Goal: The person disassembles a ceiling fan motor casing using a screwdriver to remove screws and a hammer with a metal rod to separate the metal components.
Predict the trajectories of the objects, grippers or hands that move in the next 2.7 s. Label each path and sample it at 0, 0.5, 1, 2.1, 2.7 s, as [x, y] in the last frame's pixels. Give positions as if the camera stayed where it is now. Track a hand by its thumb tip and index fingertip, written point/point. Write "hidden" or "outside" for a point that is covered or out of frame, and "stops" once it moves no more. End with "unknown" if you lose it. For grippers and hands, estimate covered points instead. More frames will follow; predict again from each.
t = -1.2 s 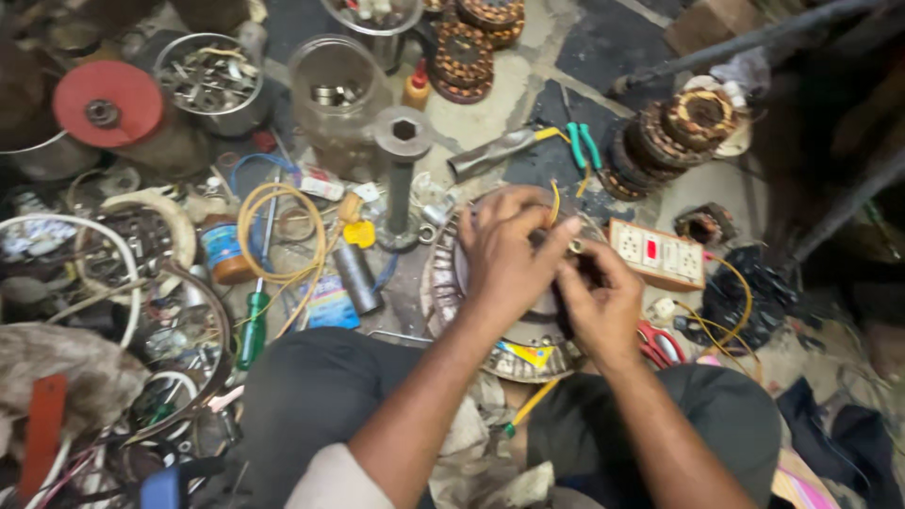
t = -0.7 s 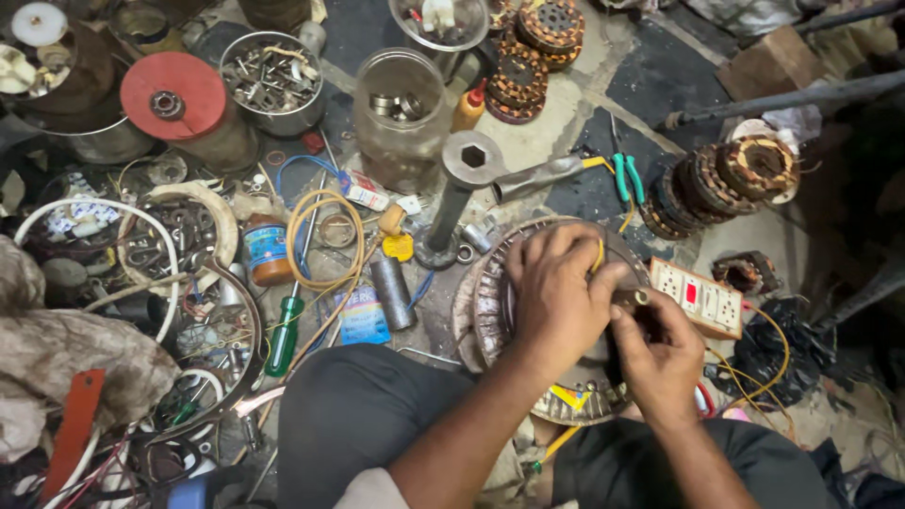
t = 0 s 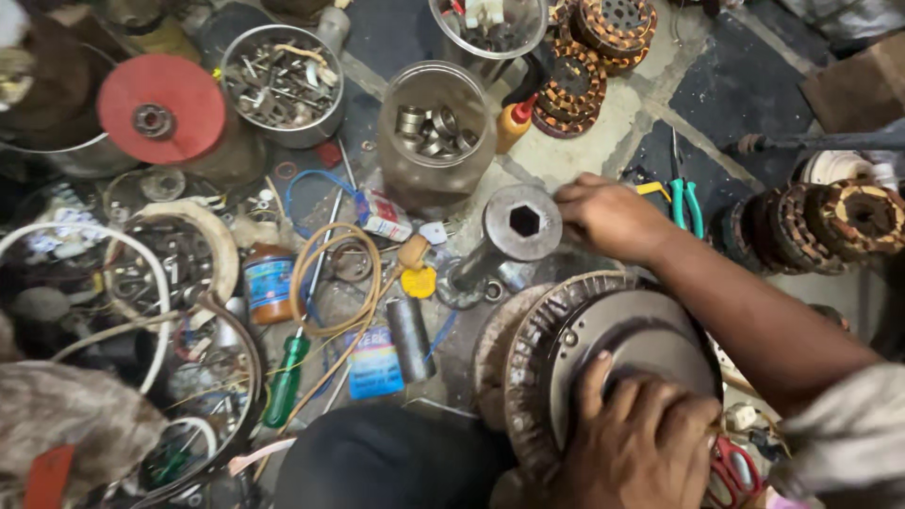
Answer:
round ceiling fan motor casing: [615, 385] [614, 371] [614, 372] [617, 371] [644, 464]
left hand: [708, 439]/[700, 415] [722, 426]/[703, 416] [714, 419]/[694, 423] [691, 425]/[670, 423] [648, 466]/[615, 411]
right hand: [571, 233]/[554, 221] [535, 242]/[527, 230] [534, 234]/[518, 212] [554, 250]/[545, 234] [743, 465]/[753, 451]

